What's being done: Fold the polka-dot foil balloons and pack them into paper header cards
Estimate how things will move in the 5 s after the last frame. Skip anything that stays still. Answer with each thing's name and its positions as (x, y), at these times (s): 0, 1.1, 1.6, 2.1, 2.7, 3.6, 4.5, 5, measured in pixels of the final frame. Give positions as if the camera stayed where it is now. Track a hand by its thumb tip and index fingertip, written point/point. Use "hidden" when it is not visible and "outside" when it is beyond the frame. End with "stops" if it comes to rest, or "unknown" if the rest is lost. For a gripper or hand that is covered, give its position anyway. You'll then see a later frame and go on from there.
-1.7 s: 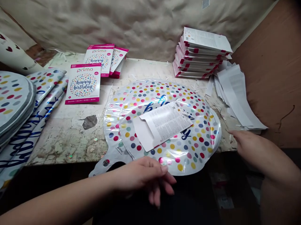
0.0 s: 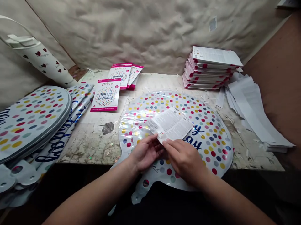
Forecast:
pink and white balloon packet: (170, 126) (172, 122) (174, 122) (194, 96) (161, 81) (157, 74) (157, 74) hidden
pink and white balloon packet: (106, 96) (106, 96) (106, 96) (106, 96) (106, 96) (103, 93) (112, 73) (112, 73)
left hand: (159, 136)/(160, 137) (169, 141)/(164, 137) (158, 132)/(159, 129) (161, 111)/(166, 104) (158, 87)/(156, 84) (118, 97)/(115, 88) (149, 79)/(154, 77) (146, 88)/(150, 74)
right hand: (168, 151)/(162, 143) (166, 138)/(163, 138) (194, 137)/(202, 138) (221, 98)/(211, 94) (188, 114)/(185, 114) (185, 118)/(184, 117) stops

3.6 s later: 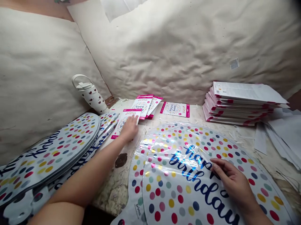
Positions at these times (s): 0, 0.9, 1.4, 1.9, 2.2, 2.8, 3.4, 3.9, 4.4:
pink and white balloon packet: (126, 123) (136, 114) (136, 114) (129, 112) (134, 103) (146, 104) (146, 102) (143, 103) (143, 103)
polka-dot foil balloon: (198, 178) (198, 178) (198, 178) (198, 178) (198, 178) (198, 178) (198, 178) (198, 178) (198, 172)
left hand: (139, 126)/(137, 117) (169, 112)/(174, 109) (165, 119)/(170, 106) (136, 123)/(133, 112) (131, 111)/(135, 105) (141, 113)/(148, 104) (144, 116)/(149, 99) (165, 194)/(173, 184) outside
right hand: (212, 165)/(209, 160) (211, 164)/(207, 161) (211, 164)/(208, 161) (206, 167)/(205, 163) (205, 165)/(205, 163) (205, 165)/(205, 163) (206, 166)/(204, 163) outside/(206, 204) outside

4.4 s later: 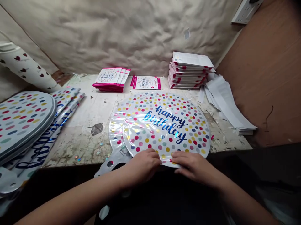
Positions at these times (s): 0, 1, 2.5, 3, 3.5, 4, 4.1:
polka-dot foil balloon: (166, 127) (168, 125) (167, 122) (166, 120) (163, 121) stops
left hand: (158, 166)/(162, 167) (135, 136)/(140, 133) (138, 119)/(137, 124) (136, 113)/(137, 118) (138, 110)/(133, 117) (160, 127)/(159, 116) (162, 131)/(161, 120)
right hand: (180, 164)/(171, 159) (176, 152)/(169, 151) (208, 122)/(203, 126) (208, 124)/(205, 120) (202, 120)/(201, 121) (202, 116)/(204, 119) (202, 116)/(205, 119)

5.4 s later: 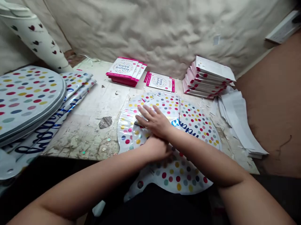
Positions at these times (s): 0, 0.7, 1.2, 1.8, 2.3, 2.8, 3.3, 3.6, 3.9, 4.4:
polka-dot foil balloon: (159, 116) (159, 113) (158, 114) (197, 89) (173, 133) (164, 145) (165, 142) (168, 146) (167, 135) (163, 134)
left hand: (175, 152)/(172, 136) (139, 122)/(138, 123) (138, 122)/(134, 121) (148, 141)/(147, 128) (152, 103)/(147, 104) (171, 122)/(178, 115) (183, 136)/(187, 126) (180, 140)/(188, 134) (172, 143)/(180, 131) (173, 157)/(178, 141)
right hand: (144, 121)/(137, 118) (150, 131)/(151, 122) (153, 126)/(152, 126) (213, 86)/(211, 87) (180, 149)/(174, 142) (179, 154)/(170, 152) (181, 157)/(173, 151) (190, 159)/(179, 154) (190, 133)/(190, 141) (187, 127)/(187, 136)

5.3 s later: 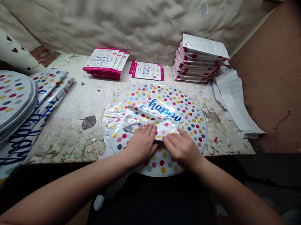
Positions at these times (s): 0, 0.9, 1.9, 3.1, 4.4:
polka-dot foil balloon: (153, 127) (163, 130) (155, 121) (164, 150) (187, 112)
white printed paper card sleeve: (205, 46) (205, 46) (205, 46) hidden (147, 138)
left hand: (155, 142)/(156, 127) (145, 136)/(147, 140) (150, 133)/(147, 113) (150, 147)/(155, 149) (174, 123)/(170, 114)
right hand: (168, 143)/(161, 138) (167, 138)/(166, 140) (153, 127)/(158, 111) unknown

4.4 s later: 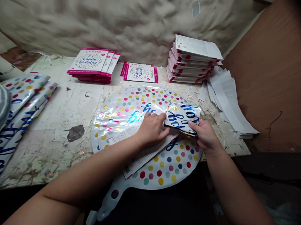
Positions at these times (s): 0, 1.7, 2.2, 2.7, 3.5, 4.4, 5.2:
polka-dot foil balloon: (182, 117) (173, 126) (160, 103) (160, 98) hidden hidden hidden
white printed paper card sleeve: (141, 149) (142, 148) (160, 116) (159, 109) (162, 155) (165, 167) (159, 139)
left hand: (170, 130)/(165, 121) (166, 132)/(165, 129) (144, 121)/(137, 88) unknown
right hand: (186, 122)/(187, 122) (174, 129)/(172, 118) (170, 118)/(173, 100) (169, 114)/(172, 99) (160, 129)/(156, 129) (157, 139)/(154, 141) (231, 145)/(228, 147)

